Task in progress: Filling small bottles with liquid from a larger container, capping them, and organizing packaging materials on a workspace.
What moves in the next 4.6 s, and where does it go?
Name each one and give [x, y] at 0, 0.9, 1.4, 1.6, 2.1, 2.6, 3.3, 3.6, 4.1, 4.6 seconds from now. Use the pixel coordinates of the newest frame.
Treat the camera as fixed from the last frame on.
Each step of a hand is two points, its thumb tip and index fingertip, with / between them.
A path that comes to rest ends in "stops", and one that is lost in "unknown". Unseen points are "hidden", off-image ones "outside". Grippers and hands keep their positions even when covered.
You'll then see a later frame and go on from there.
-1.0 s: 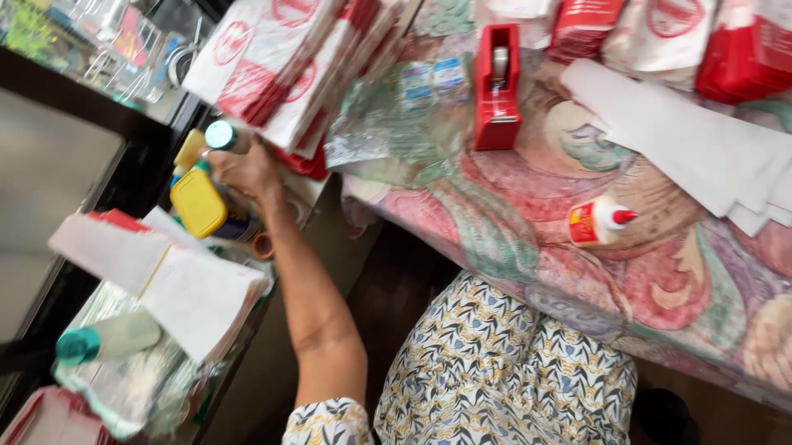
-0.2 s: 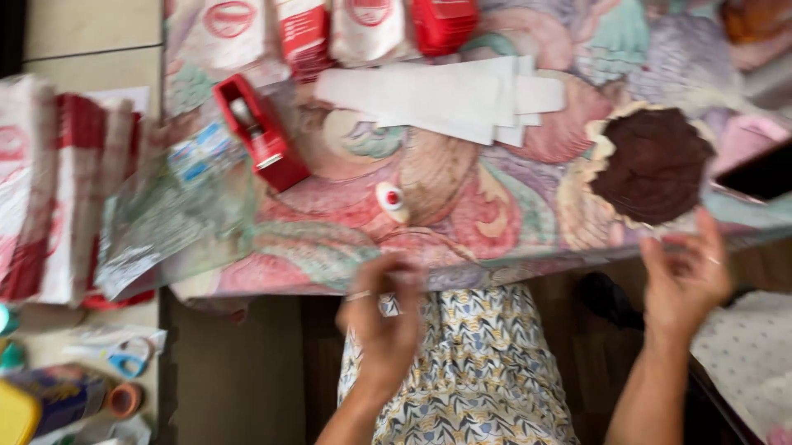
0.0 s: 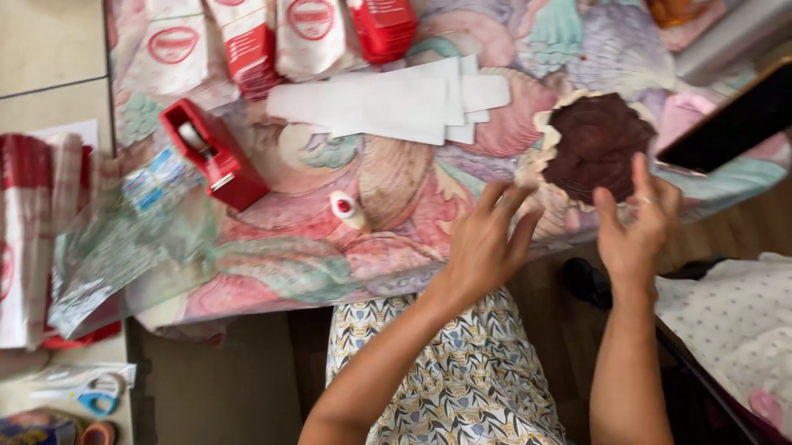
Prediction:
brown cloth with cream edging: [596, 148] [596, 156] [601, 186] [576, 183] [576, 186] [522, 170] [611, 144] [591, 146] stops
left hand: [538, 212]/[534, 184] [562, 164]/[579, 150] [643, 182]/[586, 176] [595, 178]/[582, 196] [575, 198]/[547, 197] [522, 169]/[523, 194] [460, 155]/[527, 179] [496, 168]/[552, 191] [583, 209]/[589, 217] [548, 244]/[554, 228]
right hand: [602, 191]/[644, 158] [597, 231]/[606, 216] [593, 213]/[582, 232] [580, 213]/[568, 234] [576, 234]/[599, 239] [523, 239]/[525, 223] [611, 207]/[659, 171] [531, 229]/[545, 221] [627, 231]/[628, 234] [577, 194]/[588, 183]

